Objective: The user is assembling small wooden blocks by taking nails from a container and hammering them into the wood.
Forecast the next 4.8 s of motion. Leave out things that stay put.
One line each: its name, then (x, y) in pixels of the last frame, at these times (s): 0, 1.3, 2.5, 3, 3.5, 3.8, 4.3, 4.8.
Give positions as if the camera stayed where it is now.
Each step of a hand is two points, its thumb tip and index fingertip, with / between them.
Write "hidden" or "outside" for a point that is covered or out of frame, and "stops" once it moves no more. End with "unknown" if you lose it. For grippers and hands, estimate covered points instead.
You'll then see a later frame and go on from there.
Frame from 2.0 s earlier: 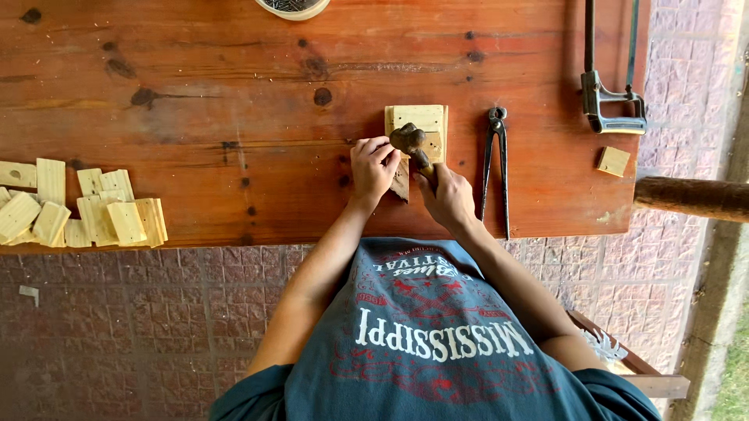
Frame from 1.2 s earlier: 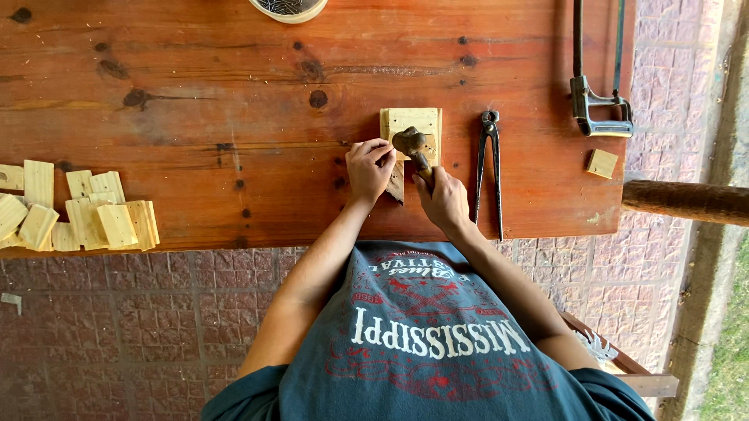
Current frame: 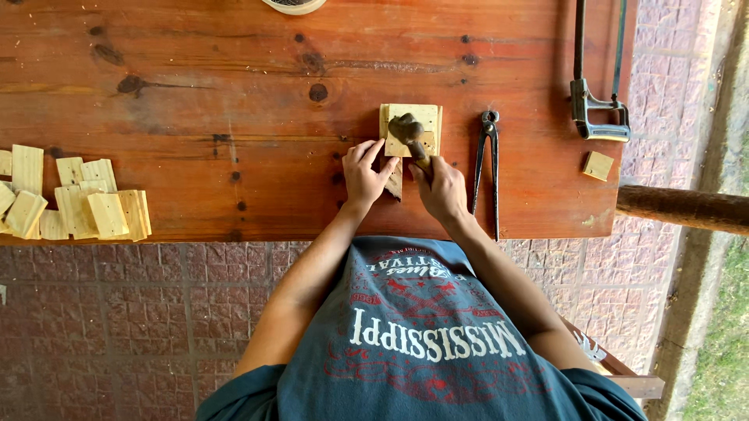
ball-peen hammer: (418, 151) (410, 159) (504, 171) (525, 146) (533, 147) stops
black metal pincers: (488, 161) (488, 161) (488, 161) (493, 160) (494, 152) (497, 150) (494, 144) (494, 144)
left hand: (398, 159)/(384, 139) (373, 151)/(375, 135) (485, 186)/(491, 175) (510, 179)/(510, 158) (524, 167)/(511, 148) (520, 153)/(515, 141) (365, 163)/(365, 156) (364, 155)/(376, 151)
right hand: (412, 168)/(429, 171) (407, 175)/(426, 179) (506, 184)/(519, 179) (528, 161)/(548, 152) (517, 172)/(526, 165) (549, 165)/(531, 156) (475, 157)/(455, 150) (475, 151)/(452, 146)

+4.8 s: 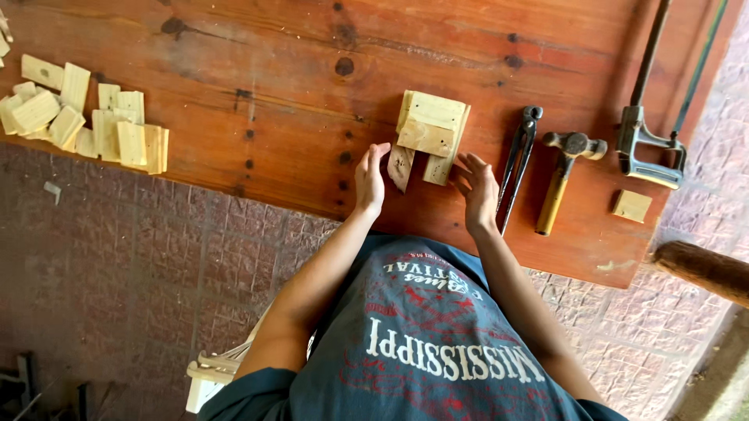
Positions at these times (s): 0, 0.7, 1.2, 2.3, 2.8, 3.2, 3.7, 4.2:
left hand: (371, 144)/(388, 143) (330, 127)/(370, 128) (300, 115)/(346, 123) (201, 181)/(227, 166) (140, 184)/(147, 181) (123, 177)/(143, 171) (97, 171)/(129, 165) (102, 165)/(130, 157)
right hand: (490, 165)/(470, 155) (485, 166)/(444, 160) (408, 166)/(369, 162) (266, 135)/(249, 159) (146, 116)/(140, 142) (109, 96)/(119, 120) (108, 88)/(123, 112) (124, 96)/(137, 114)

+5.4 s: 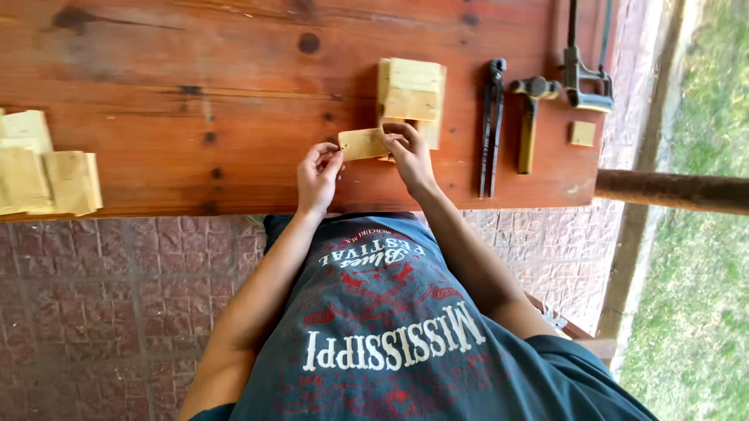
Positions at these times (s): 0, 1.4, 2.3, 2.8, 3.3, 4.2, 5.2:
small wooden slat: (363, 144) (412, 135) stops
left hand: (341, 153)/(337, 148) (399, 149)/(391, 137) (390, 140)/(383, 128) (357, 125)/(366, 122) (321, 51)/(335, 53) outside outside
right hand: (384, 139)/(385, 126) (429, 150)/(438, 132) (473, 127)/(457, 126) (439, 124)/(421, 130) (392, 42)/(358, 53) outside outside

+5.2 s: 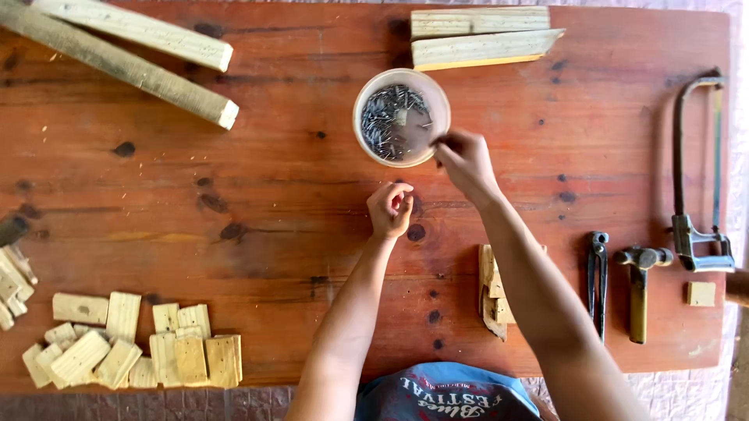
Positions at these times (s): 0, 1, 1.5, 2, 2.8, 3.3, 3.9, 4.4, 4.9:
small steel nail: (432, 144) (580, 296) (561, 298) (538, 307) stops
left hand: (412, 194)/(413, 190) (457, 273)/(446, 259) (538, 313)/(537, 312) (530, 317)/(531, 310) (530, 332)/(506, 303) (526, 331)/(507, 305) (530, 333)/(509, 306) (530, 333)/(507, 306) (534, 322)/(535, 313)
right hand: (434, 149)/(429, 150) (583, 296)/(583, 291) (559, 301)/(563, 290) (540, 309)/(545, 304) (540, 309)/(543, 309) stops

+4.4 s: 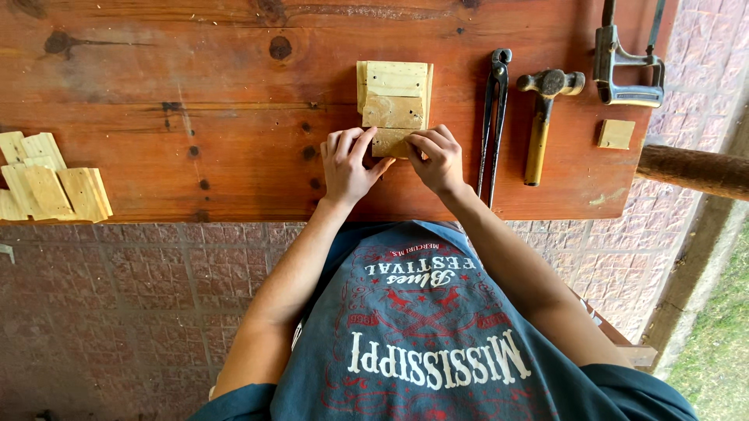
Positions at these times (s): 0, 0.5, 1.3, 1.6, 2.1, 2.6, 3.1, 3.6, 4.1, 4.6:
ball-peen hammer: (542, 120) (542, 120) (542, 120) (544, 109) (521, 120) (422, 161) (423, 163) (438, 158) (429, 159) (435, 157)
left hand: (396, 159)/(375, 131) (404, 149)/(403, 138) (411, 142)/(408, 141) (409, 141)/(405, 137) (415, 141)/(408, 137) (406, 142)/(408, 140) (409, 143)/(408, 139) (409, 142)/(410, 142) (410, 142)/(408, 142) (400, 152)/(394, 139)
right hand: (411, 139)/(407, 139) (413, 139)/(408, 137) (419, 158)/(421, 136) (519, 125)/(555, 117) (507, 143)/(513, 152) (417, 184)/(424, 191) (415, 187)/(421, 193) (429, 182)/(434, 192) (418, 182)/(427, 190) (421, 181)/(430, 190)

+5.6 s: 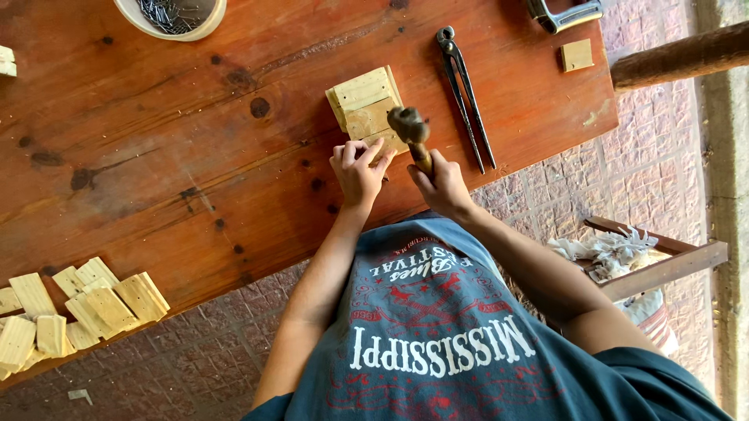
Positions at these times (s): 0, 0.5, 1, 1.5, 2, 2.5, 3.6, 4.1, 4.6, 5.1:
ball-peen hammer: (418, 149) (416, 149) (443, 158) (452, 131) (502, 89) (509, 70) (512, 78) stops
small steel nail: hidden hidden hidden hidden hidden hidden hidden hidden (278, 105) (380, 161)
left hand: (393, 151)/(382, 142) (392, 150)/(382, 141) (395, 143)/(396, 135) (449, 130)/(428, 96) (465, 127)/(458, 112) (465, 135)/(456, 128) (205, 96)/(217, 86) (201, 92)/(216, 84) (212, 86)/(220, 82) (195, 127)/(220, 114)
right hand: (411, 166)/(425, 171) (413, 172)/(425, 175) (439, 177)/(442, 187) (456, 143)/(448, 157) (503, 103)/(512, 93) (505, 88)/(520, 73) (195, 39)/(199, 39) (210, 8)/(213, 12) (274, 88)/(279, 111) (377, 148)/(376, 150)

